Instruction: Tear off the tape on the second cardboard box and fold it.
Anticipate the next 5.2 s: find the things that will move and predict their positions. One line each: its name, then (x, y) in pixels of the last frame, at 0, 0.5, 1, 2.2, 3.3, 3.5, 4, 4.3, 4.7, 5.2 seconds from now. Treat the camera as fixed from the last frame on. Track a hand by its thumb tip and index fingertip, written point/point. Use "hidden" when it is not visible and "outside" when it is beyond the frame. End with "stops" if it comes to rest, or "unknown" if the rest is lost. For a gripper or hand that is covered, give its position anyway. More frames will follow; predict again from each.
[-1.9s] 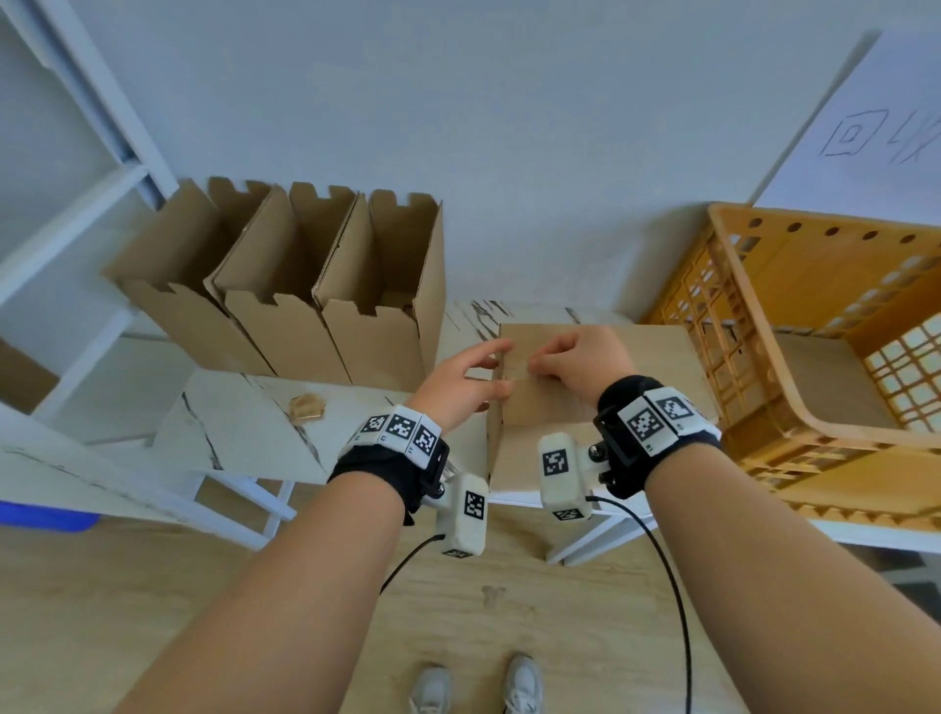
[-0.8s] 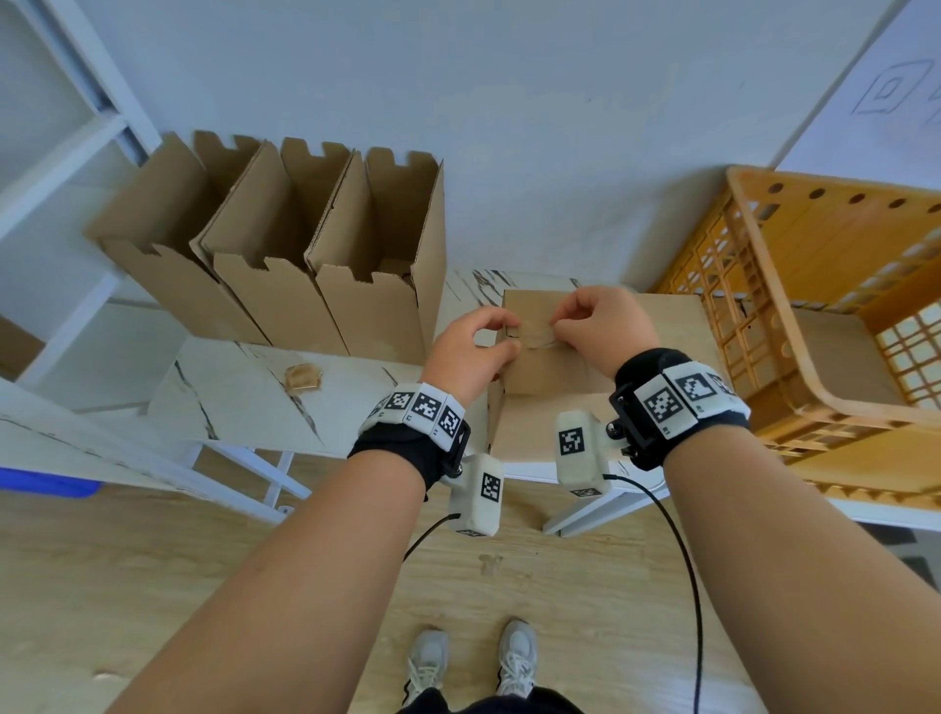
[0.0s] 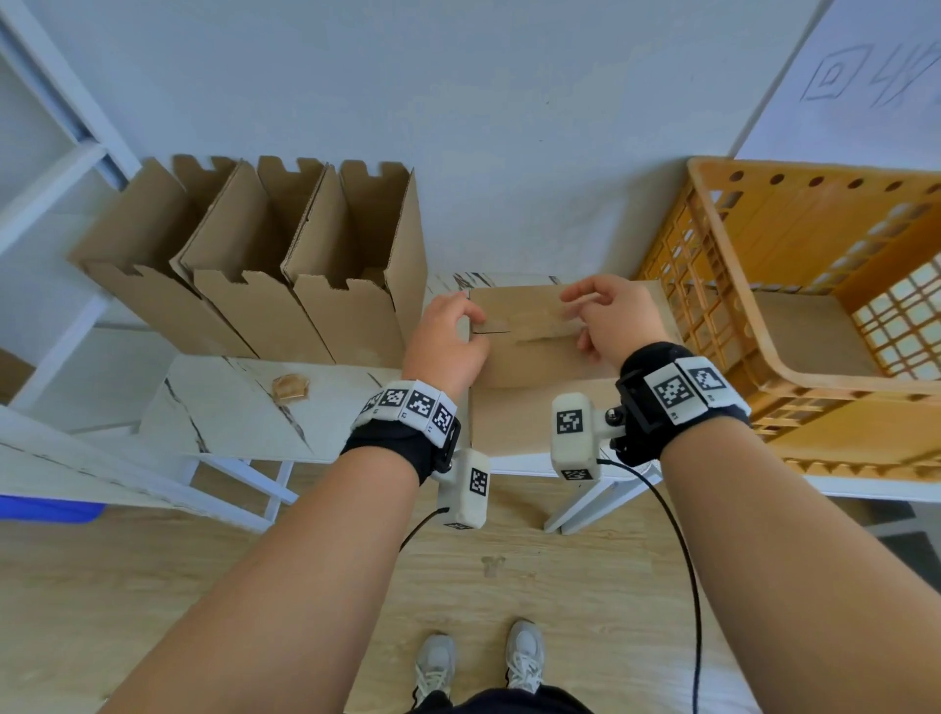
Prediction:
strip of brown tape: (556, 324) (528, 330) (574, 325) (542, 322) (602, 323) (613, 329) (649, 342) (639, 343) (642, 363) (673, 380)
left hand: (476, 336)/(488, 320) (504, 339)/(498, 315) (481, 326)/(490, 310) (515, 324)/(509, 289) (564, 333)/(576, 296) (568, 330)/(560, 294) (558, 324)/(554, 291) (588, 333)/(589, 301) (604, 359)/(591, 314) (606, 361)/(603, 319)
right hand: (595, 312)/(565, 307) (530, 322)/(540, 328) (610, 314)/(595, 310) (540, 317)/(557, 328) (605, 319)/(639, 335) (628, 326)/(643, 329) (708, 348)/(683, 332) (650, 339)/(658, 361) (645, 365)/(649, 373) (716, 400)/(680, 384)

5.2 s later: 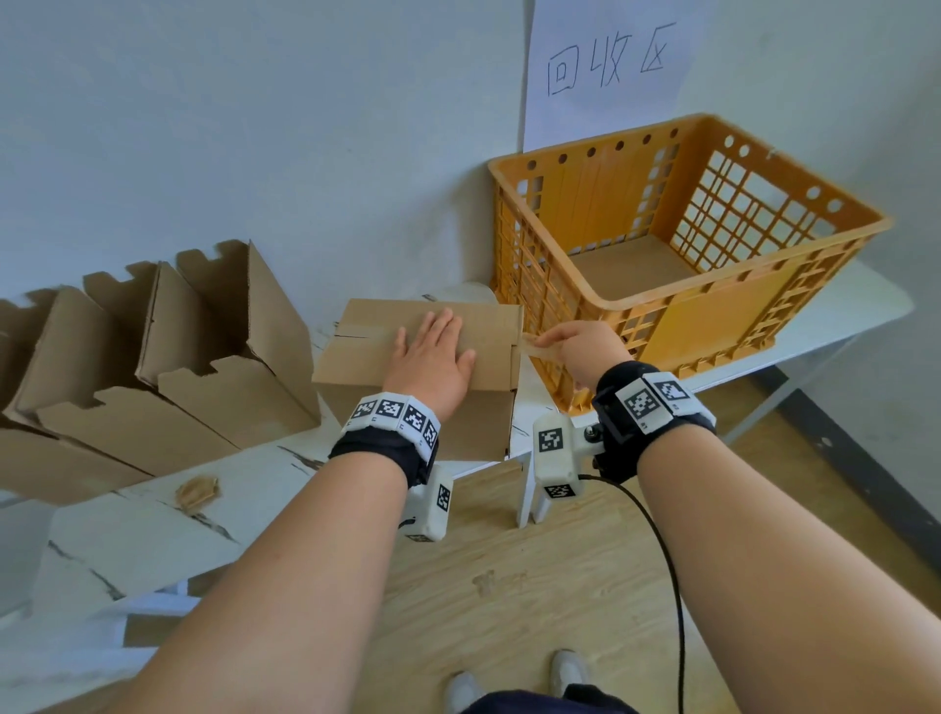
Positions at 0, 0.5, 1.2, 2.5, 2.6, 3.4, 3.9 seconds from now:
strip of brown tape: (529, 343) (551, 344) (557, 349) (582, 286) (576, 284) (563, 326) (514, 338)
left hand: (468, 347)/(457, 314) (530, 367)/(522, 316) (523, 361)/(524, 318) (540, 288)/(533, 304) (547, 274)/(538, 293) (519, 330)/(533, 319) (464, 326)/(464, 333)
right hand: (566, 346)/(536, 344) (566, 349)/(542, 351) (572, 372)/(538, 341) (568, 316)/(553, 296) (556, 316)/(540, 299) (533, 331)/(558, 307) (499, 342)/(512, 322)

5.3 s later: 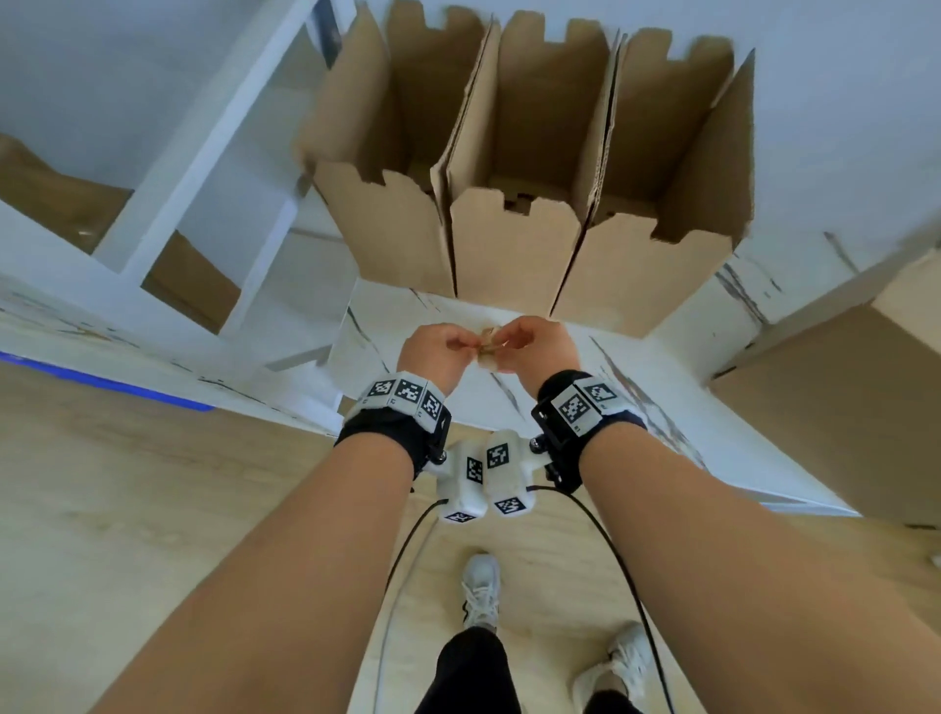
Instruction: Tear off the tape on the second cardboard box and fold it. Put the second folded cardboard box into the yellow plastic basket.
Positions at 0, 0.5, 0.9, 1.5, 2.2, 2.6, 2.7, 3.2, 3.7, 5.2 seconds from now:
brown cardboard box: (860, 397) (860, 397) (860, 397) (860, 397) (907, 376) (905, 373) (910, 376) (906, 398) outside (929, 359)
left hand: (471, 351)/(483, 344) (462, 346)/(469, 342) (439, 350)/(462, 343) (531, 337)/(581, 355) outside outside outside outside outside outside/(923, 314)
right hand: (484, 359)/(495, 346) (491, 351)/(479, 354) (523, 341)/(500, 334) (750, 355)/(704, 337) outside outside outside outside outside outside

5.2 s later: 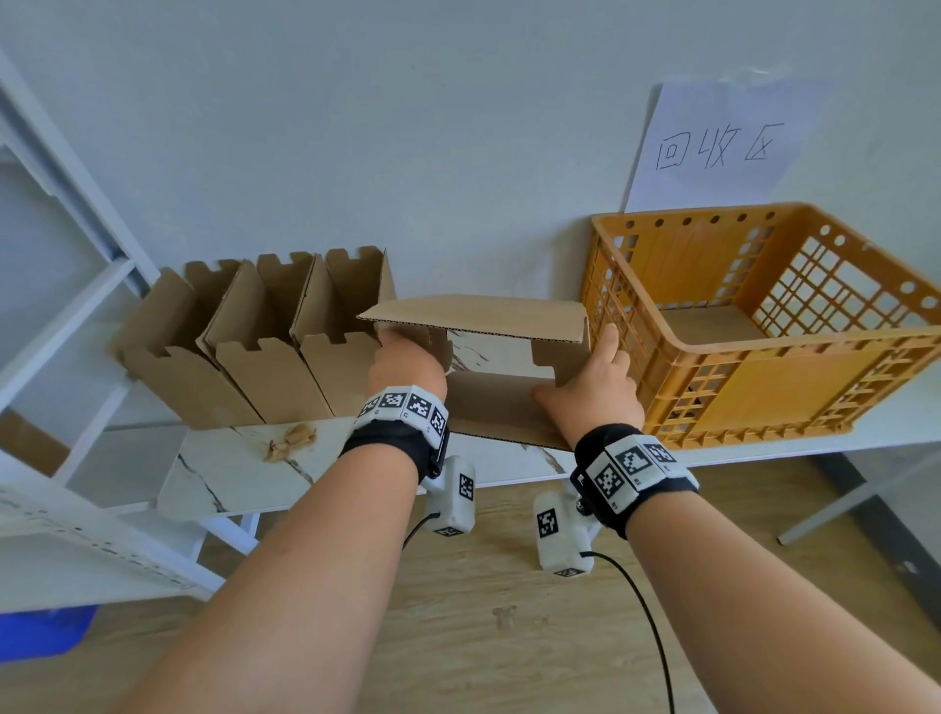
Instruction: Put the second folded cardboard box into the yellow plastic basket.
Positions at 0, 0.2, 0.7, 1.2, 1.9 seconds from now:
brown cardboard box: (493, 365) (498, 343) (518, 329) (459, 318) (465, 333)
left hand: (420, 356)/(389, 338) (433, 335)/(401, 329) (428, 333)/(424, 313) (399, 327)/(376, 335) (378, 350)/(374, 344)
right hand: (534, 391)/(609, 325) (533, 377)/(617, 317) (587, 359)/(630, 342) (548, 400)/(546, 360) (563, 390)/(582, 386)

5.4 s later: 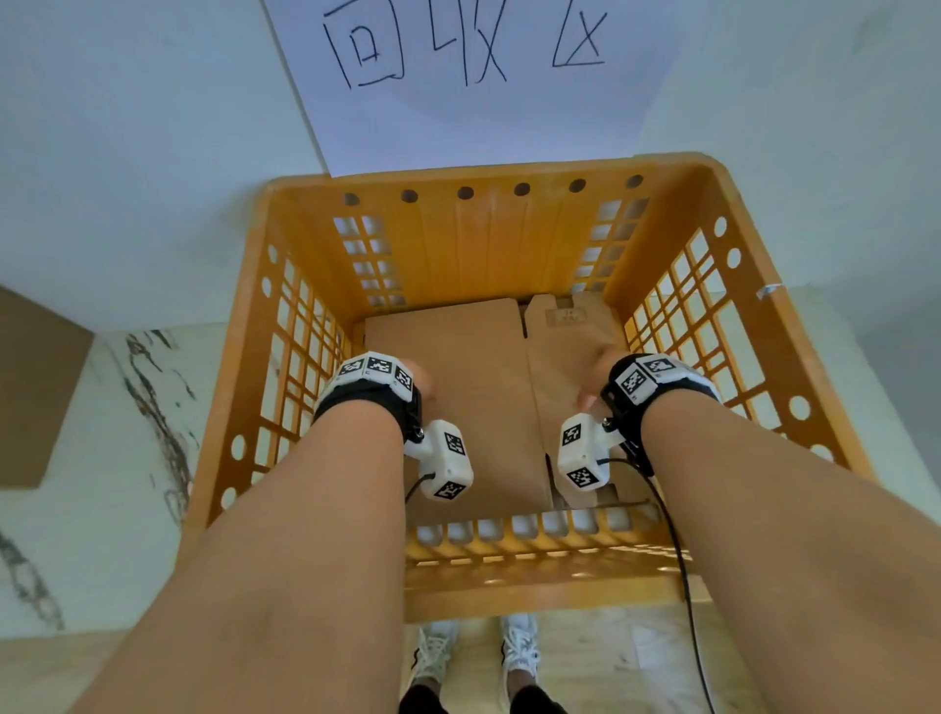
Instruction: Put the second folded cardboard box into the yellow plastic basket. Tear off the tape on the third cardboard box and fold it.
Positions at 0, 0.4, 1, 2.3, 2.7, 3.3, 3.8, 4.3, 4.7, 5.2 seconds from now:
brown cardboard box: (500, 405) (495, 410) (494, 376) stops
left hand: (425, 417)/(398, 402) (461, 416)/(447, 399) (445, 314)/(448, 315) outside outside outside outside outside outside outside
right hand: (576, 413)/(605, 376) (544, 427)/(539, 386) (525, 351)/(548, 349) outside outside outside outside outside outside/(4, 439) outside

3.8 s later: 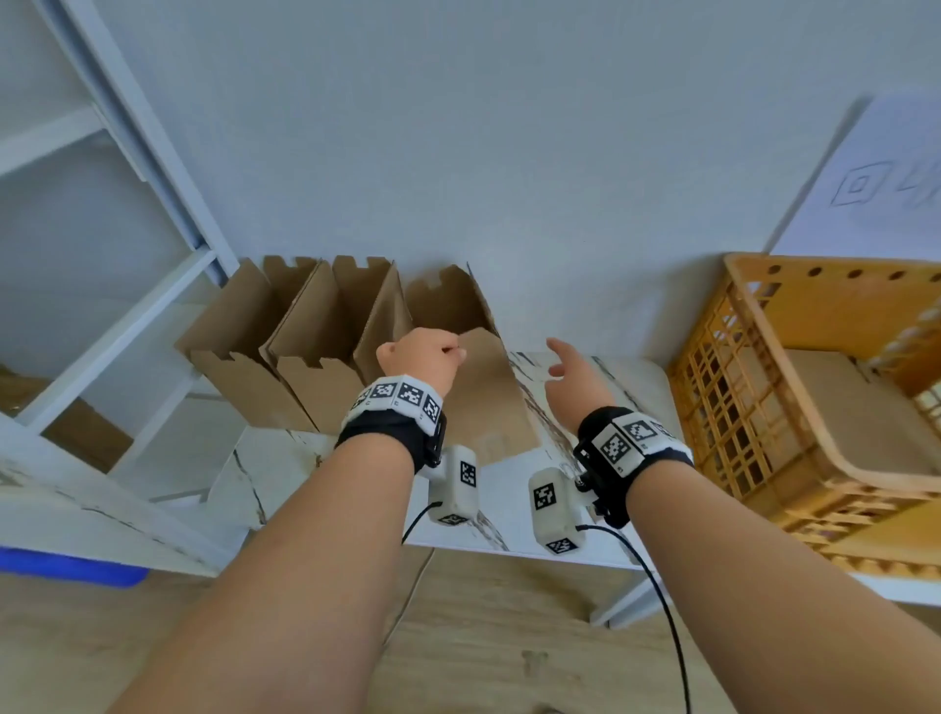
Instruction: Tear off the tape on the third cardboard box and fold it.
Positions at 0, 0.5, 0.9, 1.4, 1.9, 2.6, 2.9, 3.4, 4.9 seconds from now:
brown cardboard box: (453, 368) (529, 365) (524, 432) (519, 438) (517, 442) stops
left hand: (460, 343)/(461, 366) (459, 312)/(462, 321) (461, 372)/(452, 343) (543, 382)/(536, 355) (544, 391)/(535, 364) stops
right hand: (559, 384)/(548, 337) (612, 345)/(612, 356) (596, 391)/(608, 374) (594, 414)/(588, 383) (586, 411)/(576, 399) (583, 417)/(577, 414) (587, 420)/(573, 409) (578, 416)/(571, 416) (581, 423)/(578, 410)

